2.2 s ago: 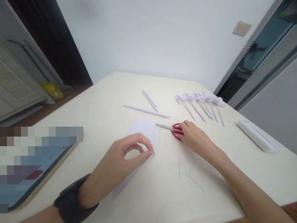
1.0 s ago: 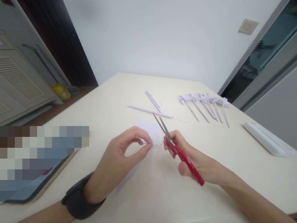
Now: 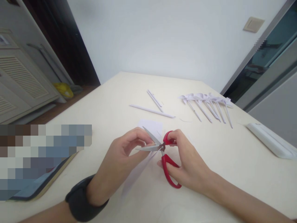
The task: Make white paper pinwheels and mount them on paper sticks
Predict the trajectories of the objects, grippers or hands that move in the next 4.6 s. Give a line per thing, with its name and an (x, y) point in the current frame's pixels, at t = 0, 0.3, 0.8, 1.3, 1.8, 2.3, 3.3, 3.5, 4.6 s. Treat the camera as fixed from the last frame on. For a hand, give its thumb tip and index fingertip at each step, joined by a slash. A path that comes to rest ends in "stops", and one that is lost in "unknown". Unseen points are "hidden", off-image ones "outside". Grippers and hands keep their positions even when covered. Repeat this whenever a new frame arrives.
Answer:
red-handled scissors: (164, 149) (164, 150) (165, 150) (176, 140) (170, 140) (168, 143) (170, 147) stops
white paper square with diagonal slits: (136, 172) (137, 170) (137, 169) (134, 170) (135, 173) (150, 174) (156, 154) (157, 164) (159, 185)
left hand: (152, 148)/(152, 149) (152, 148)/(152, 148) (151, 147)/(152, 148) (153, 143)/(153, 146) (152, 140)/(151, 143) (154, 139)/(151, 139) (149, 133)/(149, 129) (157, 145)/(157, 139) (163, 157)/(160, 163)
right hand: (164, 160)/(165, 144) (163, 162)/(165, 146) (166, 162)/(166, 148) (170, 145)/(175, 142) (175, 144)/(173, 139) (175, 148)/(170, 142) (172, 141)/(174, 145) (170, 146)/(173, 150) (168, 157)/(165, 157)

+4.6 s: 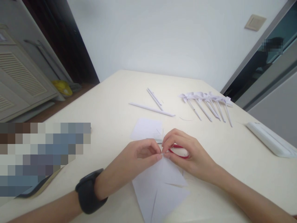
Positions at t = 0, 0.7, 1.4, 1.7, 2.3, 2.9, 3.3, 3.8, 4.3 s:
white paper square with diagonal slits: (159, 182) (161, 182) (156, 178) (155, 178) (153, 179) (150, 174) (148, 172) (147, 174) (149, 171)
left hand: (162, 154)/(160, 160) (161, 149)/(161, 153) (160, 151)/(161, 155) (159, 154)/(160, 153) (159, 154)/(161, 158) (162, 153)/(163, 159) (159, 152)/(160, 158) (161, 153)/(161, 160) (159, 151)/(162, 157)
right hand: (167, 155)/(165, 155) (172, 151)/(159, 152) (166, 153)/(163, 152) (163, 156)/(163, 155) (162, 156)/(164, 158) (163, 156)/(166, 158) (163, 152)/(165, 156) (164, 156)/(167, 158) (167, 154)/(165, 155)

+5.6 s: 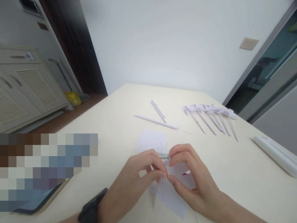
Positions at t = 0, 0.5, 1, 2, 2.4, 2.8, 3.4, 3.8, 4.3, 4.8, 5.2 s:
white paper square with diagonal slits: (169, 189) (169, 187) (165, 187) (170, 189) (173, 191) (166, 188) (168, 204) (166, 206) (163, 202) (162, 199) (162, 203)
left hand: (164, 169)/(164, 176) (162, 164)/(159, 173) (162, 165)/(160, 173) (165, 166)/(166, 173) (167, 168)/(168, 172) (163, 161)/(163, 165) (170, 172)/(166, 169) (166, 175)/(167, 169) (165, 176)/(168, 173) (165, 170)/(167, 170) (165, 172)/(166, 175)
right hand: (173, 175)/(171, 165) (175, 166)/(171, 157) (174, 164)/(170, 156) (171, 173)/(167, 167) (171, 172)/(168, 169) (171, 175)/(170, 172) (170, 176)/(171, 174) (171, 178)/(171, 176) (173, 172)/(174, 174) stops

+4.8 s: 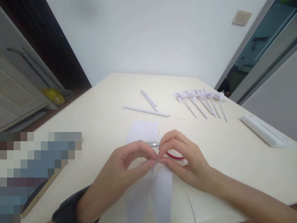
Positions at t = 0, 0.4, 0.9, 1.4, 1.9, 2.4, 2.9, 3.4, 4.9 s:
white paper square with diagonal slits: (151, 190) (152, 193) (147, 192) (146, 193) (135, 178) (135, 175) (136, 177) (136, 177) (152, 178)
left hand: (155, 160)/(156, 160) (154, 162)/(155, 165) (153, 161)/(157, 163) (151, 161)/(155, 163) (148, 148)/(148, 152) (144, 145)/(145, 148) (145, 149)/(146, 152) (147, 153)/(147, 153) (149, 145)/(145, 146)
right hand: (162, 161)/(160, 160) (161, 160)/(162, 161) (161, 164)/(162, 163) (161, 162)/(162, 160) (171, 148)/(174, 145) (165, 155)/(171, 147) (162, 155)/(169, 144) (162, 160)/(164, 146) (170, 150)/(165, 144)

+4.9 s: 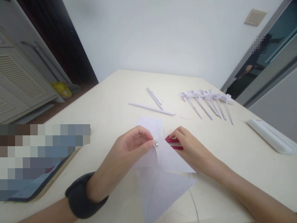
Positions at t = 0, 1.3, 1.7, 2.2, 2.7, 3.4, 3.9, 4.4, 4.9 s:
red-handled scissors: (169, 142) (174, 149) stops
white paper square with diagonal slits: (159, 172) (162, 184) (164, 175) (163, 179) (166, 187) (164, 182) (160, 186) (159, 186) (160, 190)
left hand: (156, 140)/(152, 141) (164, 153)/(165, 155) (162, 153)/(161, 154) (164, 151)/(162, 155) (165, 155)/(162, 164) (166, 152)/(164, 155) (163, 155)/(165, 160) (164, 154)/(164, 154) (163, 158)/(162, 158)
right hand: (174, 148)/(170, 142) (170, 152)/(167, 153) (169, 149)/(170, 146) (169, 150)/(169, 144) (168, 156)/(165, 155) (172, 153)/(163, 151) (168, 154)/(166, 152) (166, 154)/(167, 157) (164, 156)/(167, 159)

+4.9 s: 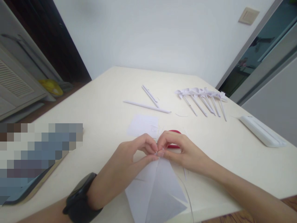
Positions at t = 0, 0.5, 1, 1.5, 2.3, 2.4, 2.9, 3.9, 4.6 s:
white paper square with diagonal slits: (154, 186) (153, 188) (150, 184) (151, 181) (162, 177) (162, 178) (164, 179) (165, 178) (139, 184)
left hand: (157, 155)/(157, 154) (157, 156)/(157, 156) (159, 153)/(159, 151) (156, 149)/(157, 149) (159, 151)/(155, 151) (159, 153)/(155, 150) (161, 155)/(156, 150) (159, 154)/(152, 157) (159, 152)/(160, 143)
right hand: (158, 153)/(161, 156) (158, 158)/(161, 157) (158, 154)/(165, 155) (159, 149)/(161, 152) (162, 155)/(159, 154) (162, 156)/(159, 156) (163, 157)/(161, 158) (162, 151)/(161, 145) (163, 151)/(161, 151)

